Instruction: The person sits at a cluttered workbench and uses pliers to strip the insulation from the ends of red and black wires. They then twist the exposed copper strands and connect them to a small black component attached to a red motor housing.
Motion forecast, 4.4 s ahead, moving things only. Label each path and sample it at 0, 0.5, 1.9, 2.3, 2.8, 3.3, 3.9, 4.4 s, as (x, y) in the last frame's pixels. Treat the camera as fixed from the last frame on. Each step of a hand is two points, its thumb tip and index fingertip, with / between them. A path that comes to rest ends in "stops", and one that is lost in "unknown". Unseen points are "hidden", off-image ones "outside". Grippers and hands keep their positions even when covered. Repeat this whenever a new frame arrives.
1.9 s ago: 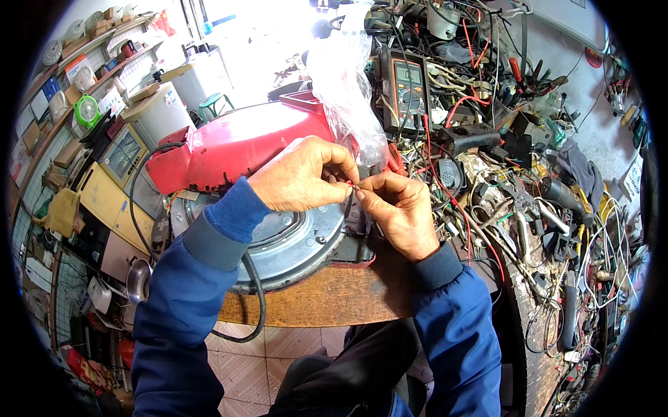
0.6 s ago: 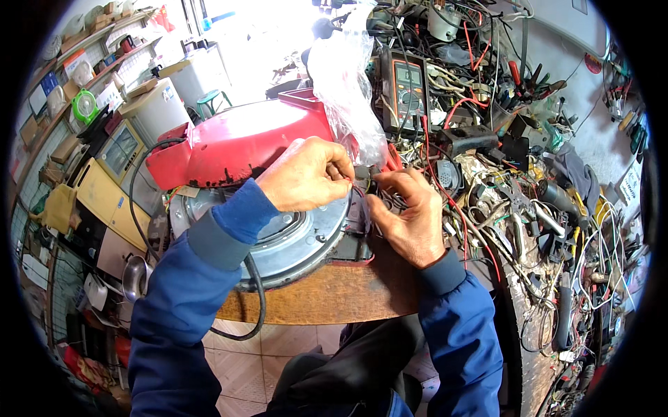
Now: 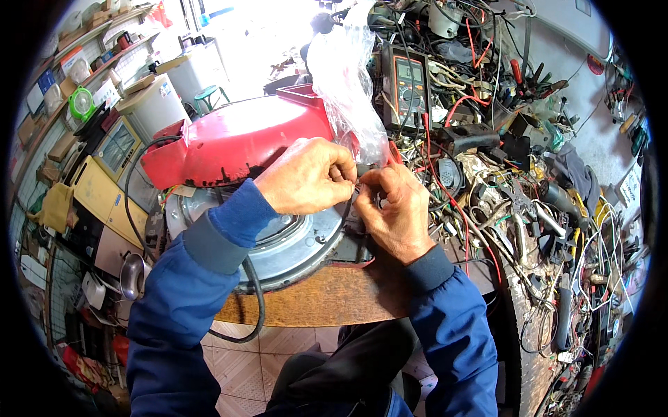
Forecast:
thin red wire: (355, 187) (348, 180) (358, 189) (350, 186) (344, 178) (343, 181) (346, 177) (341, 176)
left hand: (345, 189)/(346, 184) (345, 189)/(351, 174) (350, 186)/(354, 183) (356, 189)/(360, 181) (352, 179)/(358, 174) (349, 186)/(354, 184) (350, 185)/(353, 184) (342, 177)/(344, 171)
right hand: (371, 186)/(375, 181) (398, 177)/(389, 174) (360, 193)/(364, 194) (361, 194)/(366, 195) (360, 193)/(364, 193) (362, 193)/(366, 194) (368, 187)/(367, 196) (368, 187)/(365, 196)

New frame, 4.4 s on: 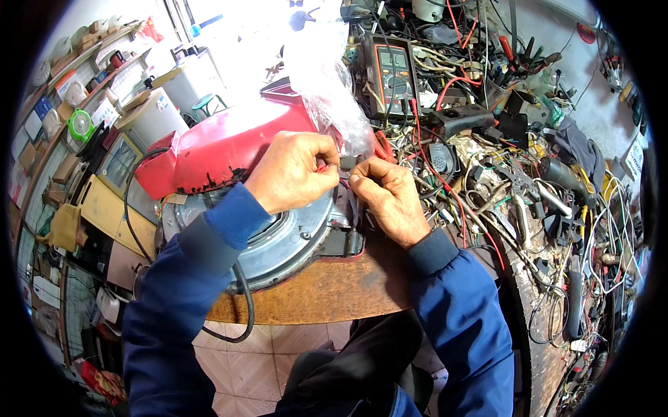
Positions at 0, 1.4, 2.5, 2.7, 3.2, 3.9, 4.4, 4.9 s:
left hand: (327, 171)/(329, 165) (353, 186)/(350, 184) (344, 191)/(339, 192) stops
right hand: (353, 179)/(353, 188) (371, 183)/(365, 169) (360, 186)/(353, 189) (367, 173)/(363, 179) (361, 187)/(355, 186) (373, 170)/(365, 175) (363, 183)/(359, 187) (368, 179)/(363, 181)

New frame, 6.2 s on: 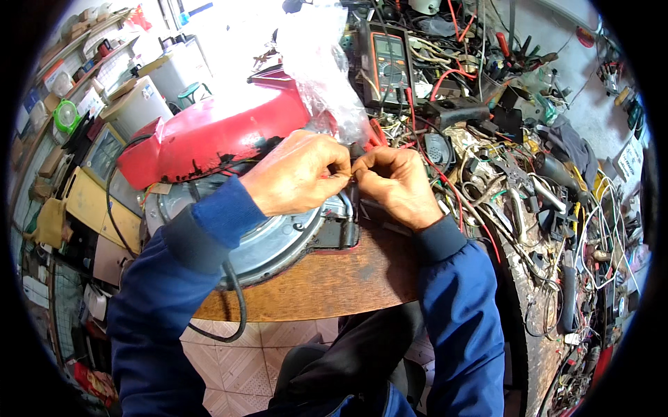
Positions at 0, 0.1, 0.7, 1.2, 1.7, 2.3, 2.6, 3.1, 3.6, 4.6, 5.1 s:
left hand: (338, 179)/(335, 175) (338, 176)/(333, 173) (341, 168)/(327, 177) (345, 168)/(329, 174) (343, 170)/(333, 178) stops
right hand: (356, 175)/(352, 177) (354, 176)/(351, 178) (351, 176)/(352, 159) (354, 167)/(355, 159) (357, 168)/(352, 158) (378, 146)/(371, 145) (358, 167)/(351, 159) (360, 169)/(353, 166) (358, 169)/(354, 169) (355, 172)/(356, 174) (365, 165)/(360, 158)

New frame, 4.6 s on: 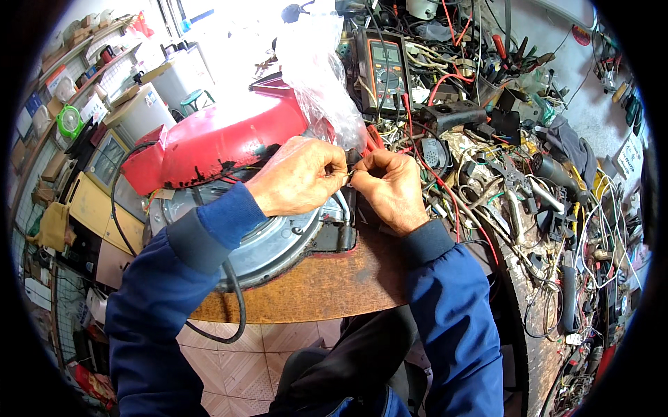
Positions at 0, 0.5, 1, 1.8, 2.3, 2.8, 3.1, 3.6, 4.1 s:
right hand: (356, 177)/(356, 179) (366, 170)/(361, 163) (359, 177)/(359, 172) (359, 173)/(354, 172) (362, 171)/(355, 171) (366, 212)/(369, 206) (369, 220)/(371, 209) (370, 204)/(381, 196) (367, 165)/(359, 152)

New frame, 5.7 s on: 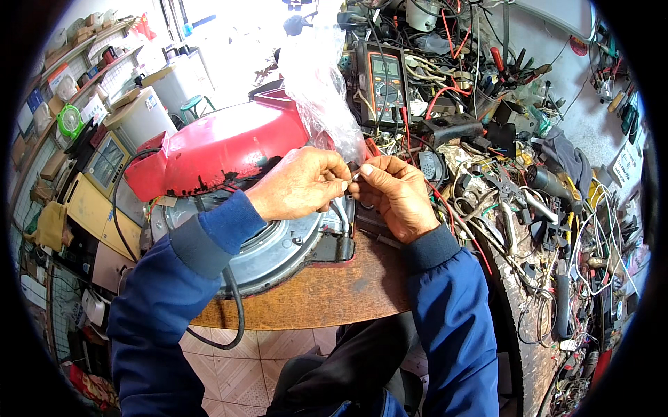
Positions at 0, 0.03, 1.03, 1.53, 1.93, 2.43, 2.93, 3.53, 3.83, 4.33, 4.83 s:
small metal crimp sleeve: (357, 175) (357, 175) (357, 179) (357, 179) (357, 182) (360, 182) (352, 181) (351, 185) stops
left hand: (348, 185)/(346, 186) (348, 184)/(346, 186) (350, 185)/(345, 187) (348, 187)/(346, 186) (347, 190)/(347, 186) (347, 191)/(347, 186) (339, 190)/(339, 188) (340, 191)/(336, 188) stops
right hand: (365, 166)/(362, 168) (365, 166)/(362, 168) (361, 166)/(366, 176) (361, 164)/(368, 184) (361, 163)/(370, 187) (364, 159)/(366, 188) (361, 176)/(357, 177) (354, 177)/(361, 189) (353, 177)/(363, 194) (351, 178)/(354, 190) (349, 175)/(354, 194)

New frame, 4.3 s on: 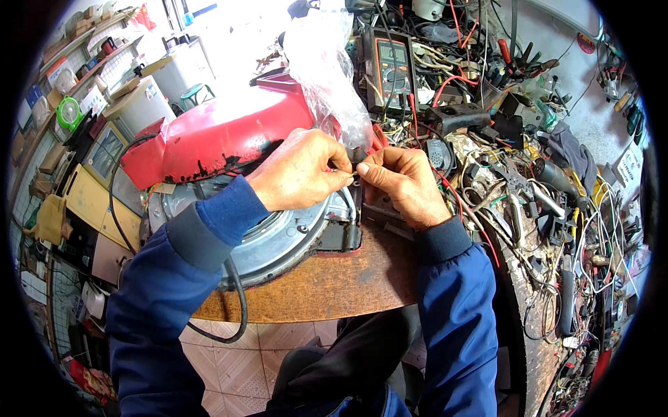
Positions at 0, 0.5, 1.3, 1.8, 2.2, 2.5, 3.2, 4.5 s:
small metal crimp sleeve: (356, 172) (355, 173) (385, 159) hidden hidden hidden (378, 155) (365, 163)
right hand: (358, 164)/(361, 177) (356, 161)/(361, 181) (386, 152)/(378, 158) (357, 171)/(354, 170) (360, 168)/(367, 186) (360, 164)/(370, 185) (381, 154)/(373, 151) (375, 154)/(374, 155)

